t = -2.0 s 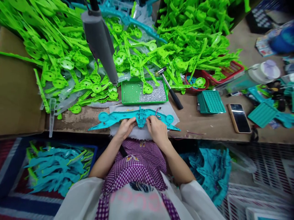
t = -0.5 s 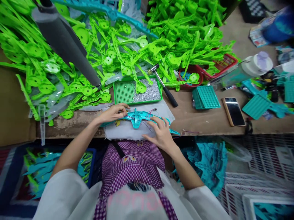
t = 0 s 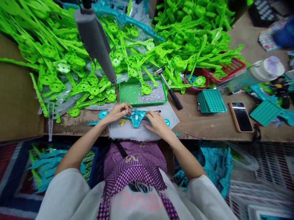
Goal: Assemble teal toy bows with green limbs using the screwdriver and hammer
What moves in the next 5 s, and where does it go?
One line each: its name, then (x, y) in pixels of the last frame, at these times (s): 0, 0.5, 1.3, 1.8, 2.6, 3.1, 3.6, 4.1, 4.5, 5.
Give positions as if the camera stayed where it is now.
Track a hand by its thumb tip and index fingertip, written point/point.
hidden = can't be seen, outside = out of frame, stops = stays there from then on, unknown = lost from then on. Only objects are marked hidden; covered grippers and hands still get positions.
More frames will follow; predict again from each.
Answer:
left hand: (131, 111)/(127, 112) (130, 116)/(126, 116) (124, 116)/(124, 117) (124, 115)/(124, 116) (122, 114)/(121, 115) (113, 108)/(112, 108) (90, 106)/(89, 107) (87, 111)/(82, 106) (151, 116)/(151, 117) (155, 119)/(154, 120)
right hand: (144, 120)/(142, 117) (142, 120)/(138, 119) (141, 121)/(138, 120) (142, 120)/(137, 119) (145, 121)/(137, 120) (148, 123)/(143, 116) (154, 126)/(156, 123) (155, 131)/(156, 125) (160, 129)/(158, 129) (159, 128)/(157, 127)

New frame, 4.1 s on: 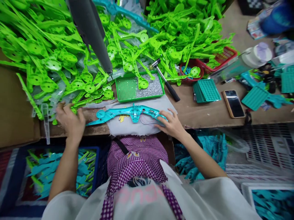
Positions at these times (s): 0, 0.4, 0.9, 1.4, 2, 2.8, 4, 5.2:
teal toy bow body: (135, 112) (135, 111) (137, 109) (139, 110) (137, 109) (141, 111) (145, 112) (140, 114)
left hand: (85, 110)/(78, 105) (150, 110)/(150, 111) (154, 113)/(153, 114) (137, 106)/(137, 107) (113, 113)/(114, 110) (106, 113)/(112, 111) (110, 118)/(113, 117) (92, 121)/(94, 117)
right hand: (155, 124)/(155, 119) (159, 122)/(158, 122) (158, 121)/(157, 121) (175, 116)/(171, 116) (161, 117)/(160, 106) (158, 120)/(161, 108) (163, 120)/(166, 111) (97, 111)/(94, 107)

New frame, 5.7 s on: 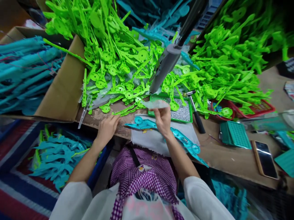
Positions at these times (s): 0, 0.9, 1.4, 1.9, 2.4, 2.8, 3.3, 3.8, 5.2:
green bow limb with round hub: (130, 108) (131, 111) (137, 109) (134, 126) (138, 133) (141, 126) (134, 121) (129, 116) (128, 116)
green bow limb with round hub: hidden hidden hidden (137, 107) (123, 121) stops
translucent curved plastic piece: (155, 105) (176, 74) stops
left hand: (120, 121)/(121, 116) (124, 119)/(122, 115) (123, 113)/(123, 111) (122, 107)/(125, 101) (106, 126)/(106, 121) (134, 110)/(135, 110) (118, 124)/(121, 122) (115, 120)/(115, 116) (128, 127)/(128, 122)
right hand: (153, 112)/(154, 102) (143, 112)/(148, 102) (145, 113)/(147, 105) (141, 127)/(145, 121) (151, 136)/(152, 126) (152, 129)/(153, 122) (144, 124)/(148, 118) (134, 121)/(140, 117) (140, 125)/(137, 119)

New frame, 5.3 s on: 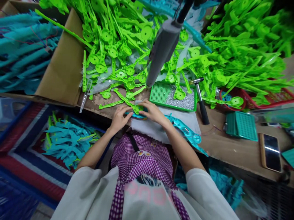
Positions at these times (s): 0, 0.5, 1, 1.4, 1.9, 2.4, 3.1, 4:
green bow limb with round hub: (117, 102) (117, 102) (117, 102) (117, 102) (113, 93) (103, 103) (126, 116) (135, 74)
left hand: (132, 113)/(132, 110) (133, 115)/(134, 110) (133, 117)/(133, 113) (116, 104)/(115, 101) (104, 100)/(106, 100) (102, 112)/(99, 109) (115, 123)/(115, 120) (122, 77)/(120, 73)
right hand: (139, 112)/(136, 105) (138, 113)/(136, 106) (138, 114)/(134, 108) (145, 116)/(142, 113) (136, 119)/(134, 114) (138, 117)/(135, 112) (154, 128)/(150, 126) (199, 109)/(193, 107)

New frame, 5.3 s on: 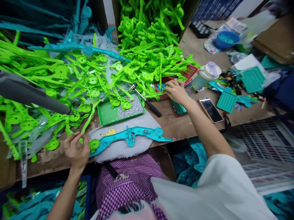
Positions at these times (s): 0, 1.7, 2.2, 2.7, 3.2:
green bow limb with round hub: (163, 92) (157, 86) (128, 52) hidden hidden
left hand: (88, 137)/(85, 133) (188, 211)/(188, 207) (134, 150)/(136, 146) unknown
right hand: (165, 91)/(162, 92) (157, 89)/(157, 82) (146, 61)/(143, 59) (154, 91)/(154, 90) (138, 76)/(142, 71)

